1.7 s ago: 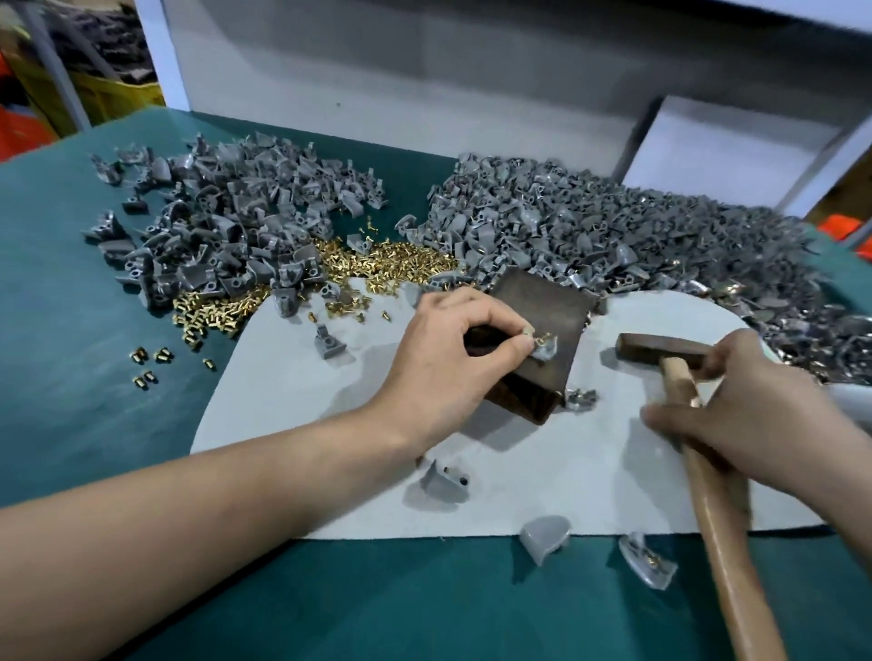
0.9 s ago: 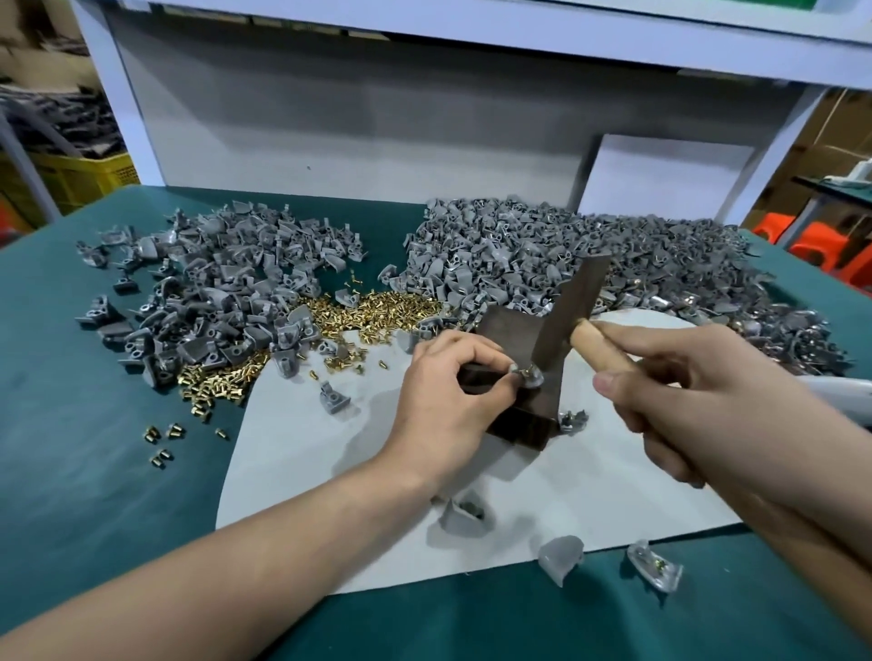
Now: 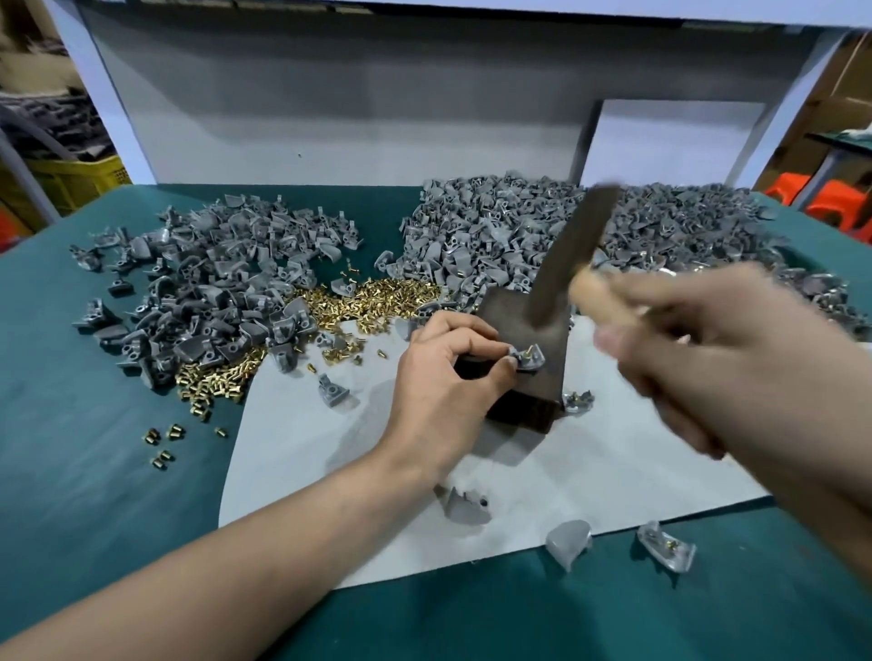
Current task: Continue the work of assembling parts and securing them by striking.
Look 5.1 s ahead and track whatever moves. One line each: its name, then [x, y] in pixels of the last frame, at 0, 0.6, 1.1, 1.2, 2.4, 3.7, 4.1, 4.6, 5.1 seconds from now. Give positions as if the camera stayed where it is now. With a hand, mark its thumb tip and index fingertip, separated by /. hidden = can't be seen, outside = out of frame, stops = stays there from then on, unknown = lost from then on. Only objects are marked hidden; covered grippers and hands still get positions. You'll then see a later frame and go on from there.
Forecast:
wooden-handled hammer: [647, 341] [658, 331] [691, 438] [672, 441] stops
right hand: [577, 315]/[582, 322] [609, 312]/[593, 317] [595, 326]/[593, 301] [537, 335]/[523, 316] [516, 347]/[523, 353] [523, 344]/[524, 352] [527, 347]/[531, 350] stops

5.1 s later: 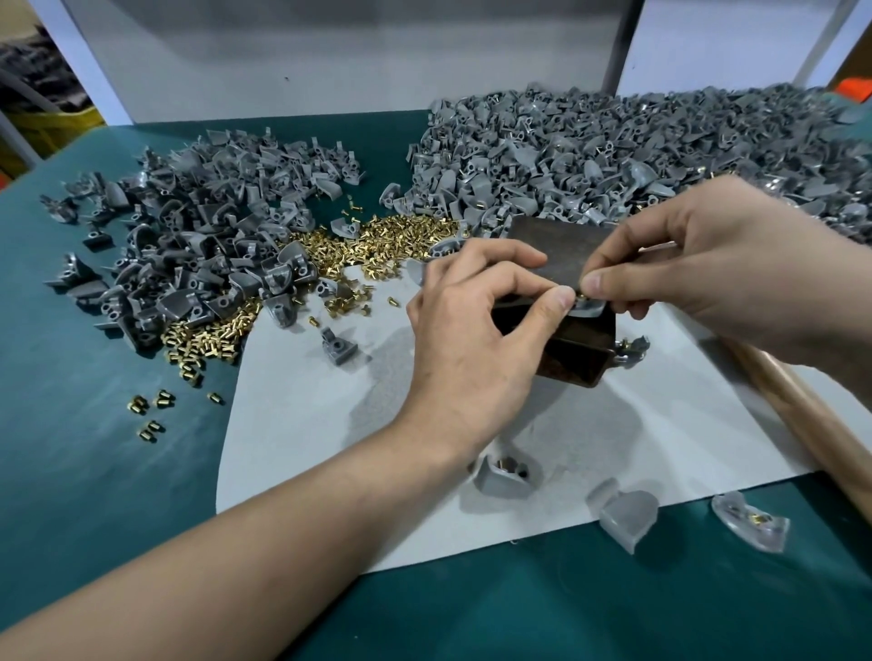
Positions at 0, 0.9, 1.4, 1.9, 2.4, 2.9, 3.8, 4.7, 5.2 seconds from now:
wooden-handled hammer: [783, 390] [783, 390] [783, 390] [783, 390] [783, 390] [783, 390] [783, 390] outside outside
small grey plastic part: [585, 308] [585, 309] [582, 313] [580, 317] [582, 316] [582, 314] [582, 317] [567, 300] [568, 300]
small brass rivet: [582, 297] [582, 299] [582, 301] [582, 303] [582, 305] [582, 308] [581, 307] [564, 291] [567, 291]
left hand: [569, 288]/[571, 297] [570, 291]/[570, 303] [568, 295]/[569, 307] [569, 295]/[566, 307] [570, 298]/[570, 306] [566, 310]/[569, 308] [567, 307]/[570, 307] [548, 295]/[548, 295] [548, 297]/[554, 297]
right hand: [573, 291]/[580, 295] [578, 292]/[585, 301] [578, 287]/[585, 306] [571, 292]/[572, 304] [578, 308]/[584, 306] [578, 309]/[585, 307] [575, 319]/[581, 307] [836, 192]/[734, 220] [776, 275]/[767, 100]

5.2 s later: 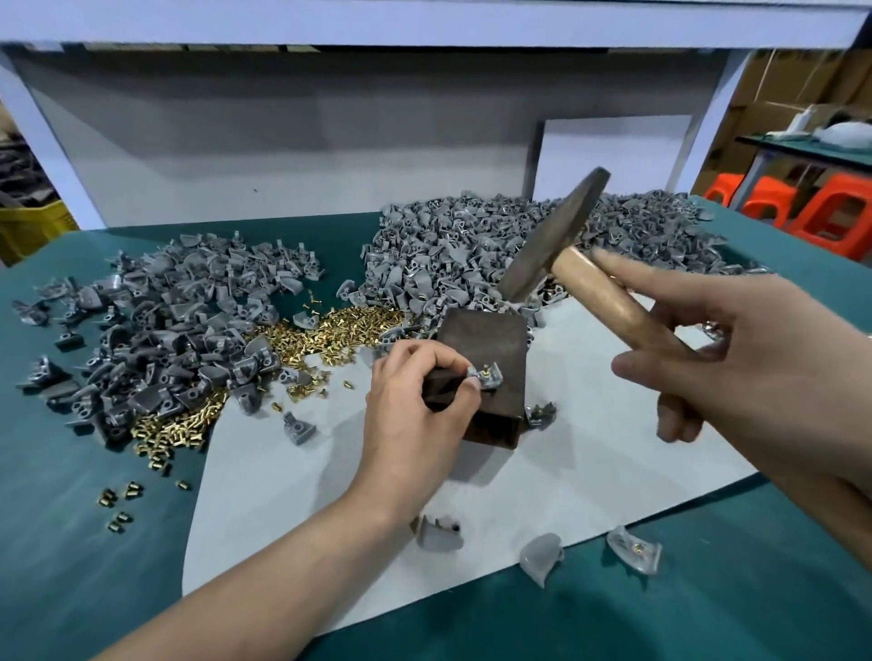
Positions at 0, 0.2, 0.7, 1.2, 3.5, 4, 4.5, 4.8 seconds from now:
wooden-handled hammer: [643, 331] [634, 365] [600, 359] [612, 346] hidden hidden hidden [611, 383]
right hand: [606, 360]/[570, 258] [601, 380]/[544, 308] [574, 360]/[527, 295] [578, 342]/[519, 273] unknown

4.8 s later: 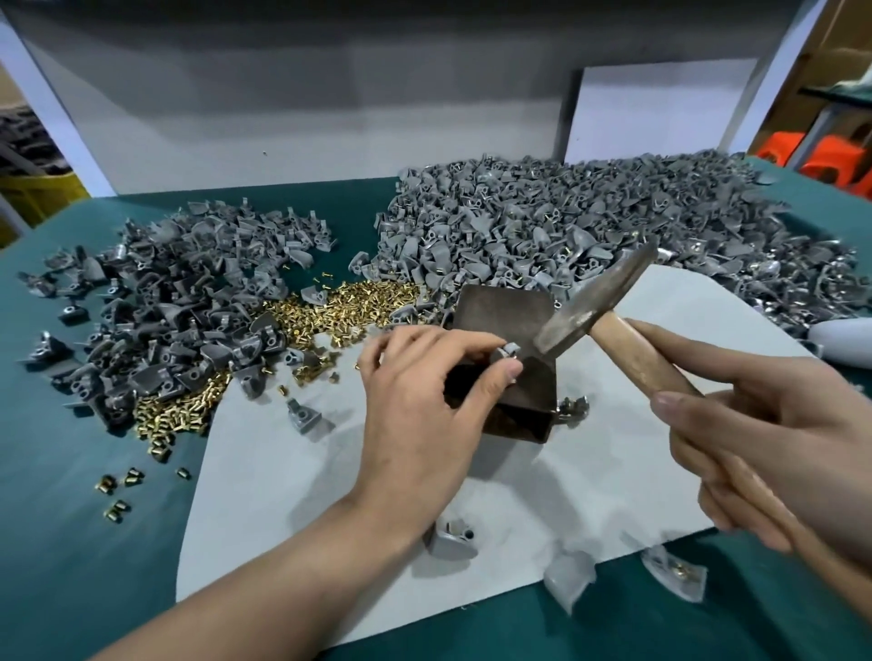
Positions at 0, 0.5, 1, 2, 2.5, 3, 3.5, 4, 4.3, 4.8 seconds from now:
wooden-handled hammer: [670, 390] [641, 386] [641, 378] [660, 389] [656, 372] [643, 390] [664, 355] [620, 408] [677, 372] [690, 374]
small grey plastic part: [508, 356] [503, 362] [504, 363] [505, 365] [503, 362] [502, 361] [505, 363] [499, 361] [499, 361] [492, 364]
left hand: [531, 358]/[511, 342] [516, 358]/[511, 352] [525, 359]/[513, 366] [522, 365]/[515, 366] [521, 362]/[512, 364] [524, 367]/[510, 367] [522, 361]/[505, 365] [512, 364]/[499, 365] [516, 359]/[504, 363] [489, 360]/[484, 366]
right hand: [646, 405]/[607, 331] [649, 392]/[579, 306] [628, 385]/[574, 301] [615, 386]/[563, 292] [610, 369]/[564, 283] [624, 399]/[562, 317] [640, 368]/[583, 236] [592, 407]/[538, 357] [660, 371]/[580, 277] [672, 395]/[650, 346]

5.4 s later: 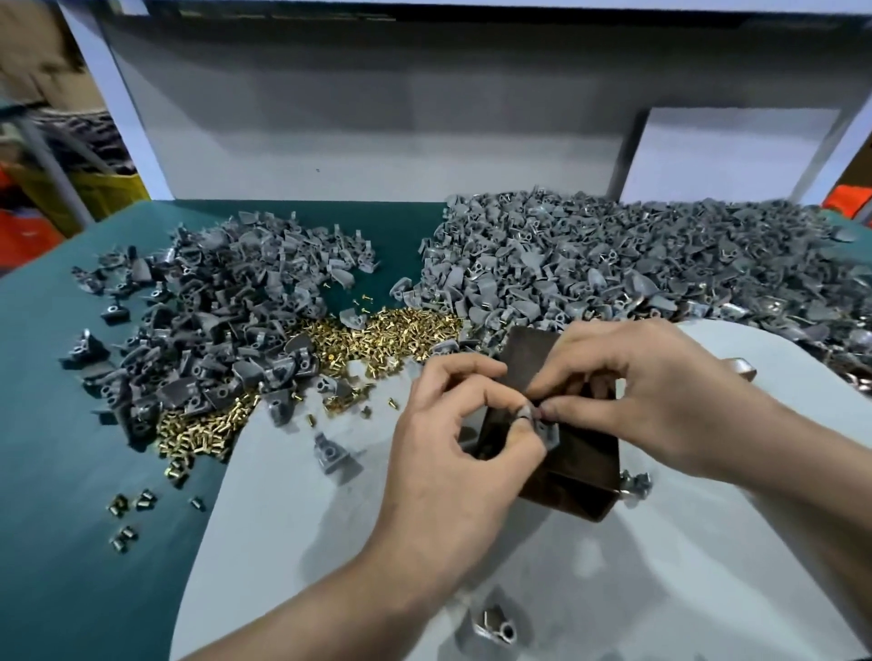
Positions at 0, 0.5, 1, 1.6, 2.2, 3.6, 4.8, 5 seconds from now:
small grey plastic part: [541, 428] [552, 430] [559, 426] [550, 422] [554, 422] [557, 426] stops
left hand: [538, 425]/[542, 419] [556, 426]/[562, 405] [554, 415]/[570, 401] [549, 409]/[557, 411] [547, 411]/[549, 418] [548, 411]/[552, 421] [561, 413]/[557, 421] [562, 414]/[557, 421]
right hand: [533, 414]/[521, 407] [537, 390]/[543, 398] [545, 387]/[543, 394] [544, 402]/[550, 407] [555, 413]/[548, 416] [560, 417]/[560, 422] [561, 424]/[555, 422] [565, 423]/[557, 423]

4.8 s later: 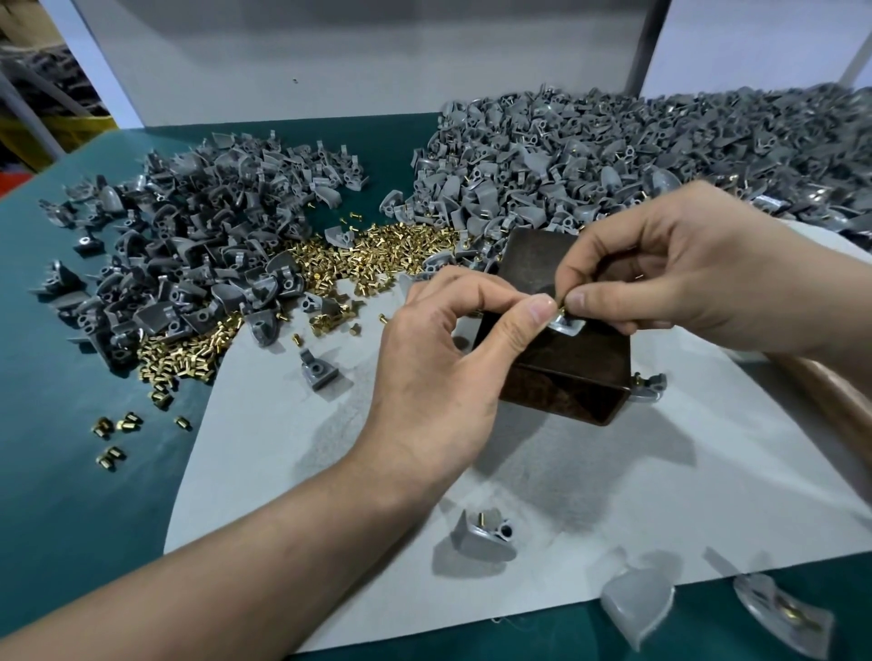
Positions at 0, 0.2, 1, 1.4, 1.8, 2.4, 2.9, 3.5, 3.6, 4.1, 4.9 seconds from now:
small grey plastic part: [565, 323] [566, 323] [567, 324] [569, 330] [571, 331] [551, 332] [544, 322] stops
left hand: [565, 303]/[561, 315] [566, 304]/[561, 314] [566, 306]/[559, 318] [572, 309]/[567, 318] [571, 304]/[563, 320] [557, 290]/[555, 324] [545, 292]/[558, 306] [545, 289]/[559, 300] [545, 288]/[558, 302] [551, 290]/[555, 311] [556, 292]/[564, 308]
right hand: [565, 317]/[559, 319] [570, 314]/[561, 319] [552, 310]/[561, 313] [576, 321]/[565, 320] [553, 322]/[567, 316] [563, 327]/[550, 322] [554, 331]/[563, 328] stops

